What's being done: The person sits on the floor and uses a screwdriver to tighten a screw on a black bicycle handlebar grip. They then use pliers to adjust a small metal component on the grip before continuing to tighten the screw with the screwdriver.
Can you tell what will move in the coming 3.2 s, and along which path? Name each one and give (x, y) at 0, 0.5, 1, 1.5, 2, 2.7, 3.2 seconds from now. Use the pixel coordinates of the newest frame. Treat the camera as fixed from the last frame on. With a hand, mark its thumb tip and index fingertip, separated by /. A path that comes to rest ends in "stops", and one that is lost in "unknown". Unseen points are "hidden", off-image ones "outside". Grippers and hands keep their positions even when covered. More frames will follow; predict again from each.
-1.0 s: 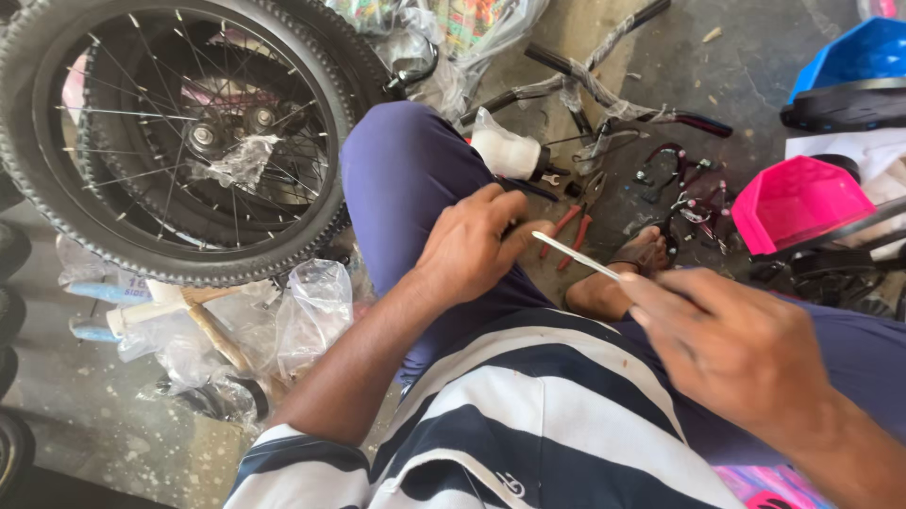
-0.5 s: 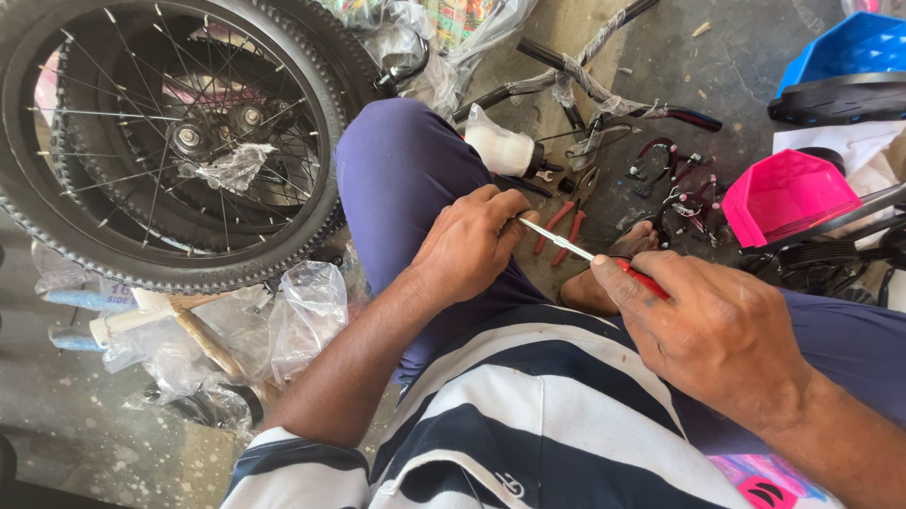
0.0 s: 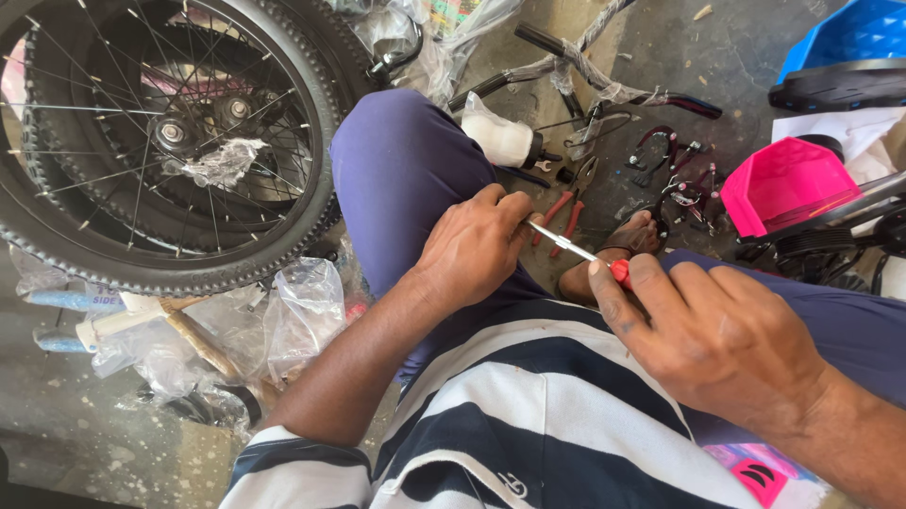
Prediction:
right hand: (637, 301)/(614, 261) (610, 293)/(603, 263) (614, 288)/(597, 260) (597, 285)/(579, 278) (607, 270)/(590, 267) (612, 298)/(601, 256) (621, 294)/(611, 236)

